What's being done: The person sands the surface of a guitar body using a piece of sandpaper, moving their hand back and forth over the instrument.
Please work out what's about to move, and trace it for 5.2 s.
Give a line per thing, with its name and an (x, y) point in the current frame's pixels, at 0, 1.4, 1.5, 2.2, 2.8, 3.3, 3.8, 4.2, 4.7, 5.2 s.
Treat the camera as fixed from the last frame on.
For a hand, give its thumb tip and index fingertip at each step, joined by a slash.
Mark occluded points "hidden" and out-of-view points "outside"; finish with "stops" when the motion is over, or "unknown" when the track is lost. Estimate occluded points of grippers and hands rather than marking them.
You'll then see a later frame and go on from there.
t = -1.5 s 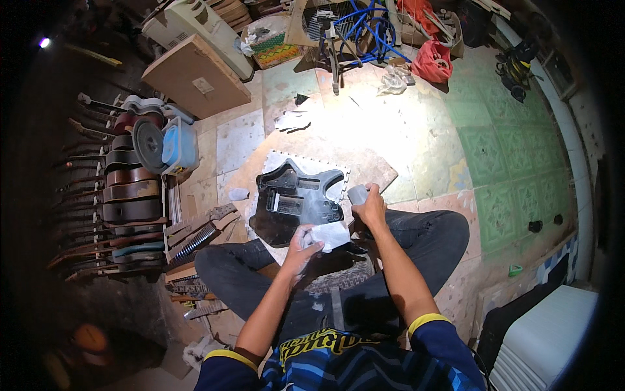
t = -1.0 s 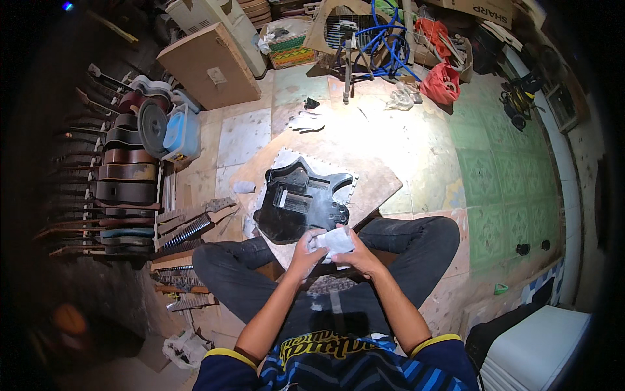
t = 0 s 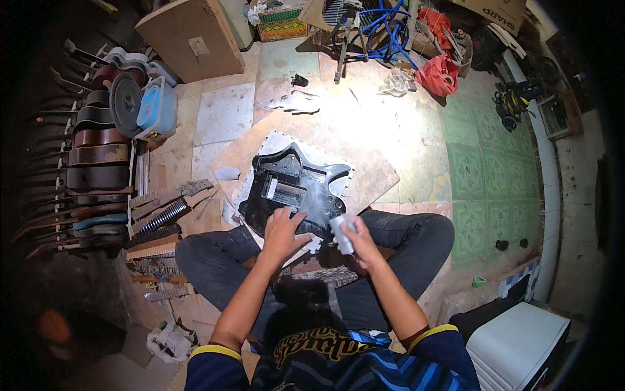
light grey sandpaper sheet: (342, 233) (326, 230) (326, 228) (331, 201) (324, 199) (329, 222) (324, 189) (325, 213) (322, 202) (330, 221)
left hand: (312, 242)/(304, 213) (295, 175)/(275, 158) (296, 175)/(276, 158) (303, 182)/(288, 163) stops
right hand: (341, 223)/(340, 219) (324, 240)/(320, 224) (323, 239)/(318, 223) (325, 218)/(321, 200) (321, 211)/(317, 195) (324, 224)/(321, 208) (324, 209)/(320, 192) (325, 223)/(321, 207) (325, 214)/(320, 196) (328, 226)/(324, 210)

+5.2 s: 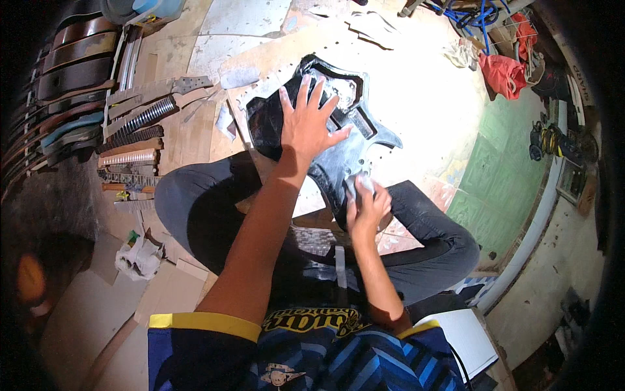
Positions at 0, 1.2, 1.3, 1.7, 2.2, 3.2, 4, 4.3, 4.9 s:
light grey sandpaper sheet: (358, 184) (363, 139) (355, 184) (353, 189) (363, 146) (361, 155) (351, 183) (335, 203) (401, 199)
right hand: (353, 186)/(357, 169) (353, 161)/(358, 143) (348, 189)/(350, 172) (348, 196)/(348, 176) (354, 169)/(357, 148) (355, 173)/(358, 154) (347, 189)/(348, 170) (336, 212)/(334, 196) (394, 199)/(411, 188)

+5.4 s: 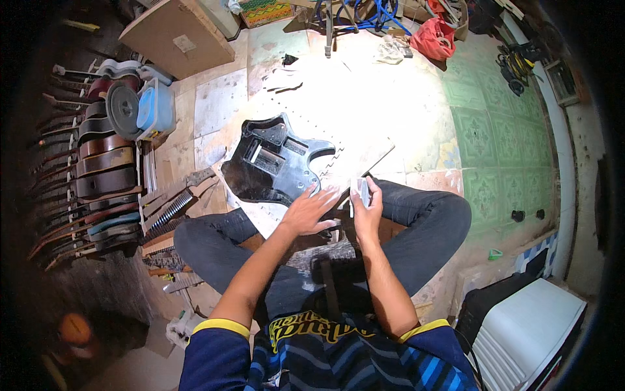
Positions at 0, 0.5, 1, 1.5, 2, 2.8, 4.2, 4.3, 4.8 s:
light grey sandpaper sheet: (360, 193) (355, 194) (352, 194) (352, 194) (354, 194) (349, 194) (325, 156) (331, 152) (337, 150)
left hand: (332, 224)/(334, 193) (322, 206)/(307, 173) (316, 196)/(298, 167) (312, 188)/(291, 158) (322, 195)/(300, 163) (339, 184)/(317, 153) (292, 171)/(276, 146) (294, 170)/(277, 146) unknown
right hand: (352, 191)/(365, 179) (346, 193)/(358, 178) (343, 195)/(355, 181) (345, 193)/(356, 181) (346, 193)/(356, 181) (345, 193)/(355, 182) (325, 168)/(325, 150) (327, 165)/(327, 148) (335, 163)/(335, 144)

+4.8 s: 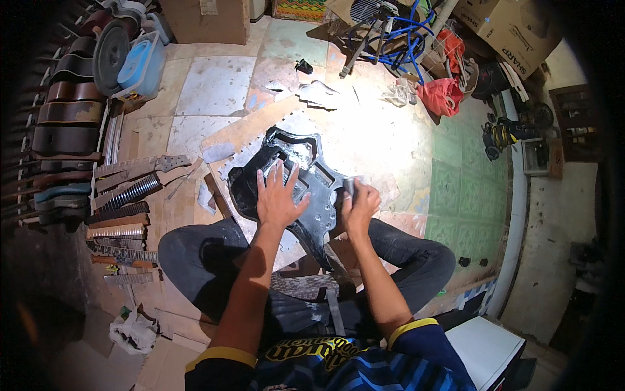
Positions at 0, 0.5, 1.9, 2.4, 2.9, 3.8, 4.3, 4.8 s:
light grey sandpaper sheet: (353, 187) (352, 188) (395, 190) (385, 215) (380, 211) (346, 222) (322, 239) (324, 237)
right hand: (345, 198)/(353, 181) (343, 201)/(350, 183) (387, 195)/(401, 184) (379, 217)/(391, 209) (375, 211)/(385, 204) (342, 230)/(352, 213) (317, 253)/(313, 236) (320, 249)/(316, 231)

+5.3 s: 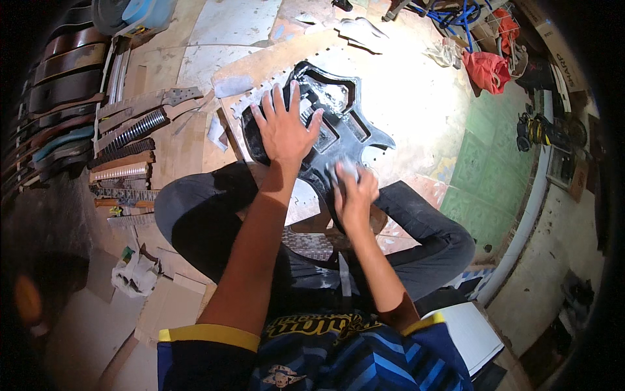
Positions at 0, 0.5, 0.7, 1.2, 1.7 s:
light grey sandpaper sheet: (345, 172) (345, 209) (342, 165) (345, 213) (349, 160)
right hand: (339, 194)/(338, 173) (340, 215)/(336, 197) (337, 188)/(334, 168) (342, 215)/(338, 199) (341, 188)/(339, 170)

